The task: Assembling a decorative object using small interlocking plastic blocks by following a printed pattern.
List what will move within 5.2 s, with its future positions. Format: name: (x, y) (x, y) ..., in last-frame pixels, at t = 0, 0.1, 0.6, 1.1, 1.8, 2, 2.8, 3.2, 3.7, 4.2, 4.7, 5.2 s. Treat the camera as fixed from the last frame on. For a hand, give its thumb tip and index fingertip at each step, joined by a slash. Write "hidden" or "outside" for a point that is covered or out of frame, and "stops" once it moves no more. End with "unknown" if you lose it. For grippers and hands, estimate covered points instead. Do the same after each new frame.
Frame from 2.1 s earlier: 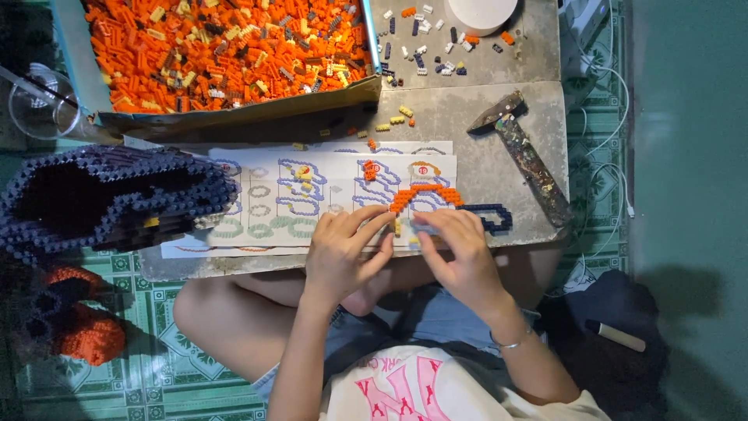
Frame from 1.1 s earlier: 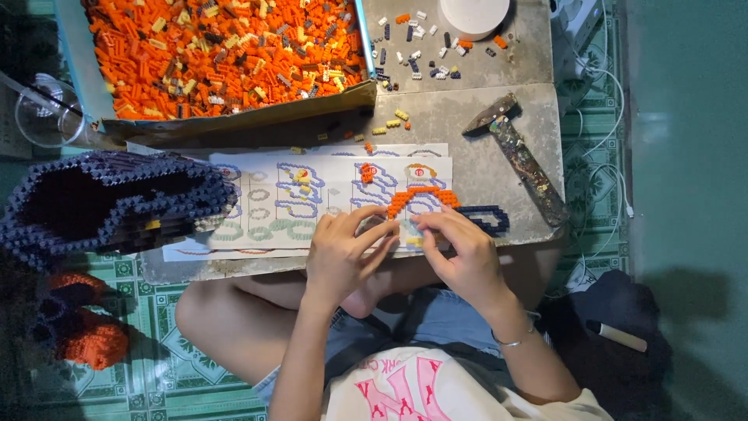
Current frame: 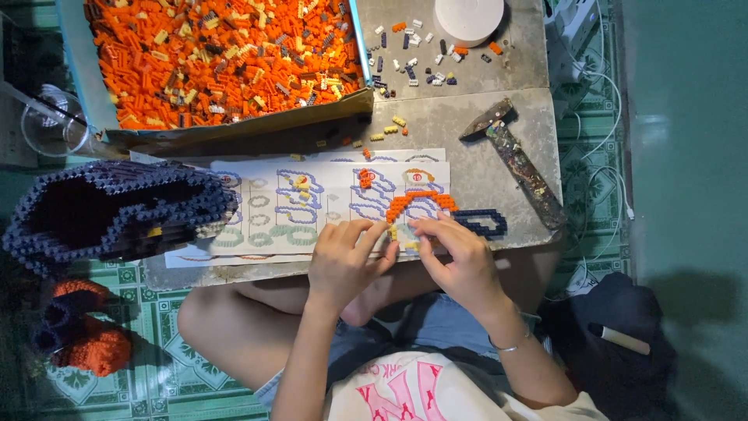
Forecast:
small yellow block: (366, 151) (366, 151) (366, 151) (366, 151) (357, 143) (365, 160) (397, 231) stops
right hand: (417, 241)/(412, 236) (417, 242)/(412, 236) (417, 237)/(411, 234) (402, 142)/(396, 129) (360, 151)/(354, 142) (357, 145)/(351, 143) (405, 240)/(401, 235) (408, 239)/(405, 235) (409, 239)/(404, 235) (408, 236)/(406, 234) (410, 237)/(407, 235) (405, 243)/(402, 236)

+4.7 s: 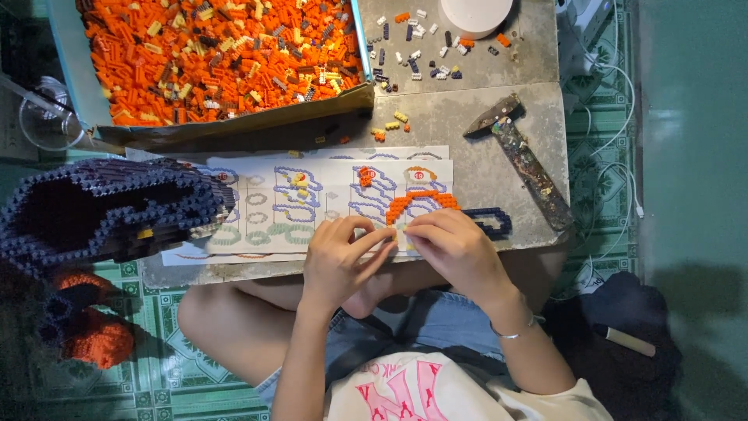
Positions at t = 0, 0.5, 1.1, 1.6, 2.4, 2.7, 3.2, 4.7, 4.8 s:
yellow oblong block: (393, 125) (393, 125) (393, 125) (393, 125) (393, 125) (391, 126) (393, 222) (397, 233) (397, 232)
right hand: (410, 238)/(408, 235) (405, 244)/(402, 237) (405, 249)/(401, 238) (401, 248)/(395, 240) (425, 191)/(409, 175) (390, 138)/(388, 124) (402, 230)/(394, 214) (408, 245)/(401, 241) (407, 245)/(402, 241)

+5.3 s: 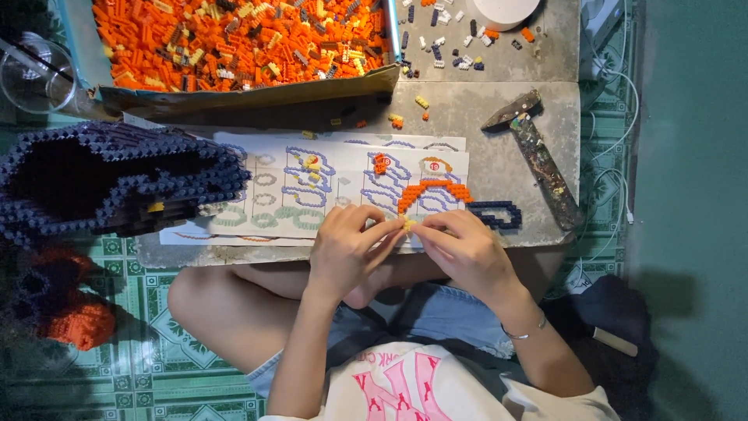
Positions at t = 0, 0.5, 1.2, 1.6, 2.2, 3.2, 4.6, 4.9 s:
left hand: (404, 233)/(401, 227) (403, 233)/(400, 227) (406, 237)/(411, 220) (404, 234)/(396, 205) (407, 232)/(400, 213) (407, 235)/(411, 227) (406, 237)/(408, 230) (407, 237)/(406, 230)
right hand: (417, 236)/(414, 232) (416, 240)/(412, 232) (423, 249)/(424, 227) (484, 217)/(478, 207) (458, 218)/(448, 214) (454, 221)/(446, 215) (494, 229)/(473, 225) (492, 228)/(472, 224)

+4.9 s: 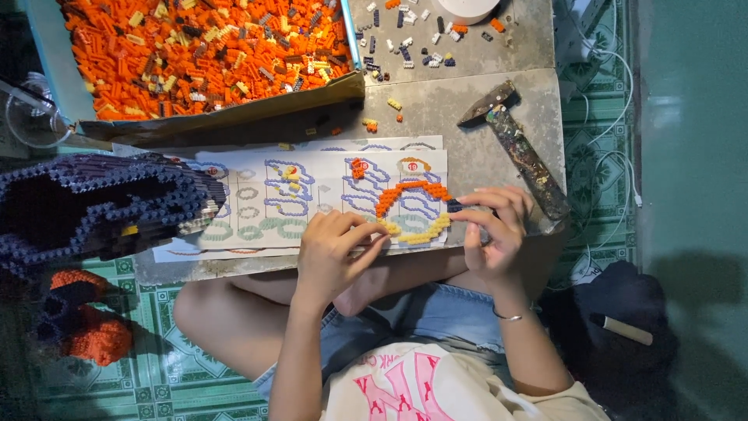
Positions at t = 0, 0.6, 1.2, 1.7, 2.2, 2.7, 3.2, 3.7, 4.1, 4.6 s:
left hand: (386, 239)/(385, 232) (388, 240)/(385, 231) (389, 240)/(386, 233) (388, 240)/(386, 231) (387, 238)/(376, 224) (385, 244)/(383, 234) (387, 242)/(378, 235) (387, 242)/(378, 237) (388, 240)/(379, 235) (402, 244)/(375, 234)
right hand: (468, 224)/(450, 221) (446, 231)/(437, 222) (433, 212)/(428, 196) (415, 201)/(409, 181) (412, 197)/(404, 177) (418, 193)/(404, 177) (419, 196)/(401, 178) (428, 190)/(411, 176) (428, 196)/(409, 178) (427, 201)/(405, 177)

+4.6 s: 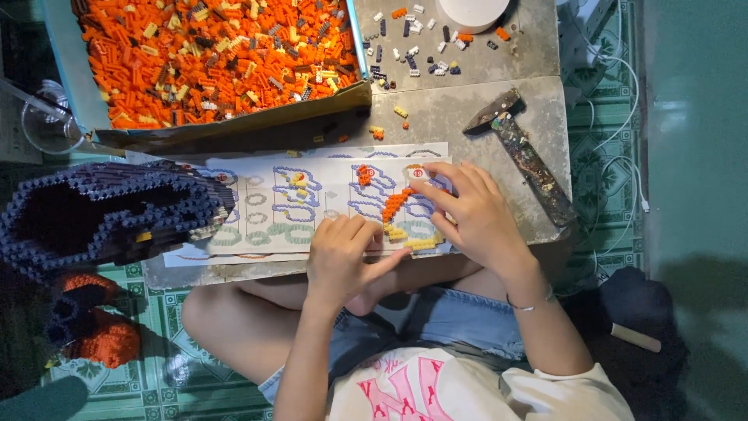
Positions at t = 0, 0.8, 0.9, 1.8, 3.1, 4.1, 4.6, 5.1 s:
left hand: (408, 251)/(381, 240) (412, 256)/(378, 243) (412, 256)/(378, 243) (408, 256)/(379, 246) (397, 246)/(378, 246) (394, 244)/(379, 246) stops
right hand: (433, 208)/(411, 184) (441, 200)/(421, 183) (441, 200)/(419, 183) (431, 206)/(410, 184) (421, 217)/(410, 188) stops

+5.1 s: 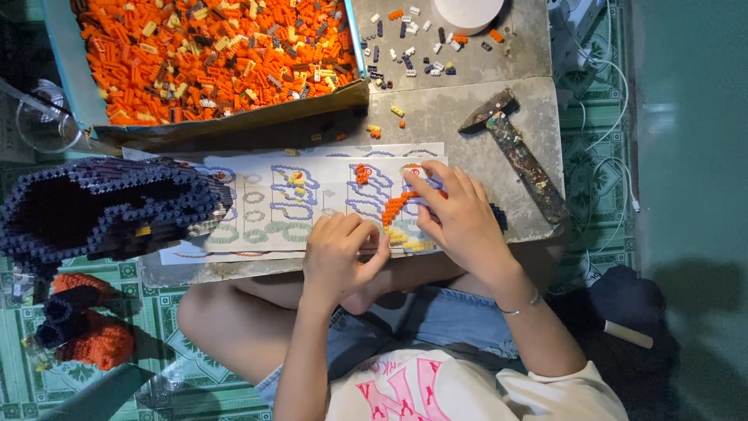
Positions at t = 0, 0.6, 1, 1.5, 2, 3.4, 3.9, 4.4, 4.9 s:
orange, yellow and navy block ring assembly: (427, 218) (427, 218) (427, 218) (427, 218) (427, 218) (432, 215) (428, 210) (431, 219) (437, 201)
yellow oblong block: (397, 111) (397, 111) (397, 111) (397, 111) (397, 111) (404, 240) (399, 239) (400, 244) (422, 240)
left hand: (387, 240)/(375, 243) (396, 244)/(377, 243) (397, 243)/(377, 244) (396, 241)/(375, 245) (396, 242)/(376, 243) (393, 245)/(391, 229) (395, 248)/(392, 233) (396, 252)/(394, 238) (394, 246)/(396, 231)
right hand: (419, 209)/(406, 179) (424, 211)/(406, 183) (426, 212)/(406, 185) (424, 212)/(404, 186) (472, 158)/(444, 137) (414, 245)/(410, 241) (424, 229)/(421, 217) (445, 234)/(448, 215) (462, 188)/(471, 175)

